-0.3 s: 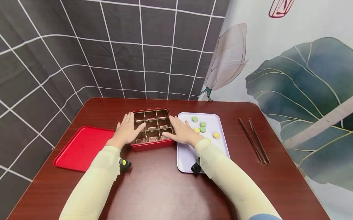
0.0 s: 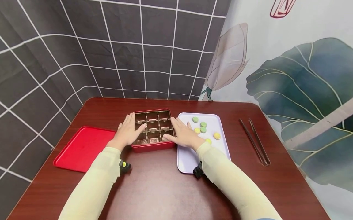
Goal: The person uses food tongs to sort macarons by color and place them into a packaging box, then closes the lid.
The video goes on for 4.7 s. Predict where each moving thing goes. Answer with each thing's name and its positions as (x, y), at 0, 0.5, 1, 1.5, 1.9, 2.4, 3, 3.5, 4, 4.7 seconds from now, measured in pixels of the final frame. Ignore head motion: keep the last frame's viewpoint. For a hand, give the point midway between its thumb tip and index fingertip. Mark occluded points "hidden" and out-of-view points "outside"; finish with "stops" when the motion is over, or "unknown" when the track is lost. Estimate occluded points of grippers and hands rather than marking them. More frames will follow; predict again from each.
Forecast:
red packaging box with gold compartments: (153, 129) (155, 133) (157, 136) (157, 138) stops
metal food tongs: (256, 142) (256, 142) (256, 142) (256, 142) (256, 142) (256, 142) (256, 142) (256, 139) (255, 139) (256, 134)

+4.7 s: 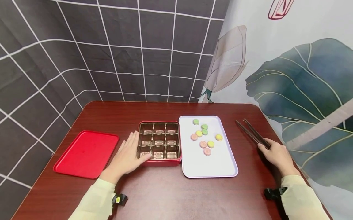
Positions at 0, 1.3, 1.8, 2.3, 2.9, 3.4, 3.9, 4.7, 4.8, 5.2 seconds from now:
metal food tongs: (257, 137) (258, 137) (262, 144) (262, 142) (258, 142) (259, 141) (262, 143) (264, 142) (262, 142) (247, 136)
yellow macaron: (219, 137) (219, 137) (219, 137) (219, 137) (219, 137) (219, 137) (220, 137) (215, 134) (212, 133) (202, 130)
right hand: (264, 142) (261, 142) (260, 150) (259, 151) (258, 152) (257, 151) (257, 151) (253, 147) (250, 146) (240, 142)

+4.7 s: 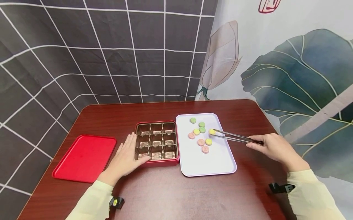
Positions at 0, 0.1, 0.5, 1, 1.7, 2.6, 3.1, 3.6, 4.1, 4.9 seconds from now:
metal food tongs: (238, 138) (235, 137) (224, 133) (209, 128) (195, 125) (189, 125) stops
yellow macaron: (212, 131) (209, 131) (199, 129) (184, 126) (170, 126) (168, 129) stops
right hand: (250, 143) (247, 142) (237, 138) (222, 132) (207, 129) (201, 126) (199, 125) stops

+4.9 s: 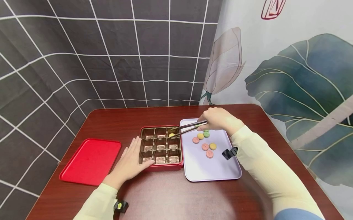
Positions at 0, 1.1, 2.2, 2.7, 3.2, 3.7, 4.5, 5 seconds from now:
metal food tongs: (190, 128) (199, 129) (231, 136) (243, 146) (243, 149) stops
right hand: (201, 128) (211, 131) (245, 142) (258, 152) (257, 155) stops

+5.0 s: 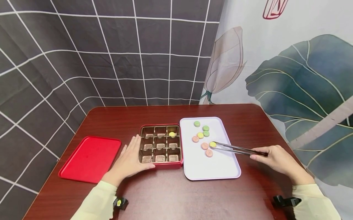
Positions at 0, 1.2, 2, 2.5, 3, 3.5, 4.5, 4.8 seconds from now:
metal food tongs: (240, 149) (229, 141) (212, 138) (202, 138) (198, 137) (195, 136) (192, 136) (190, 136)
yellow macaron: (213, 144) (202, 137) (185, 138) (176, 140) (173, 142) (171, 142) stops
right hand: (255, 156) (243, 148) (226, 143) (216, 141) (211, 140) (208, 139) (202, 137) (202, 137)

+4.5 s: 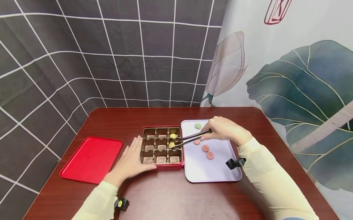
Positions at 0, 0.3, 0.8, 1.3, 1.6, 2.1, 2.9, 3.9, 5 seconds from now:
metal food tongs: (193, 137) (191, 138) (190, 137) (191, 137) (194, 136) (208, 136) (231, 142) (226, 142) (222, 139)
right hand: (204, 139) (203, 139) (201, 139) (203, 138) (207, 137) (223, 138) (246, 147) (242, 148) (236, 145)

